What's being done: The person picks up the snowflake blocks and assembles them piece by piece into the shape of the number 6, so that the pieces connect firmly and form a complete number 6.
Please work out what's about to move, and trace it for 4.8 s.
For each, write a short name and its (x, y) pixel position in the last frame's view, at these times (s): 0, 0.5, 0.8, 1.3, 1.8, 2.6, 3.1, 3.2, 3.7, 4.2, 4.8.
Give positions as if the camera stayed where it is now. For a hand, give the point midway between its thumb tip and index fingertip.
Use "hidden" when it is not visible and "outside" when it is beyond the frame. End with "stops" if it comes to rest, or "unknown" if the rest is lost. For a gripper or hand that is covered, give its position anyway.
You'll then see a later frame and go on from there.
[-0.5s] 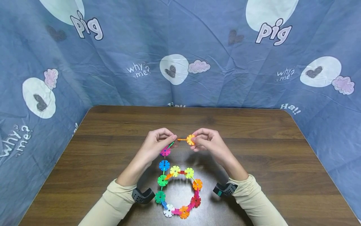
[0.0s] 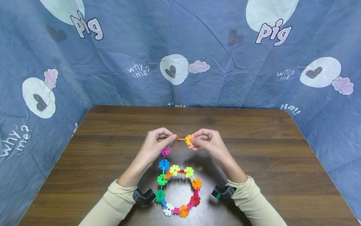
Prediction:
multicolored snowflake block assembly shaped like a 6: (174, 175) (173, 173) (171, 172) (170, 172) (165, 170) (169, 171) (171, 172) stops
dark blue snowflake block: hidden (164, 153) (164, 153) (164, 153) (164, 154) (198, 138) stops
right hand: (186, 139) (183, 139) (181, 139) (167, 151) (159, 154) (194, 138) (195, 139) (195, 139) (192, 141) (191, 142) (191, 139)

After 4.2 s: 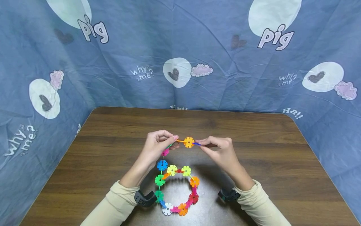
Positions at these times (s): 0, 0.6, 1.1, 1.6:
right hand: (193, 144) (193, 141) (188, 165) (186, 172)

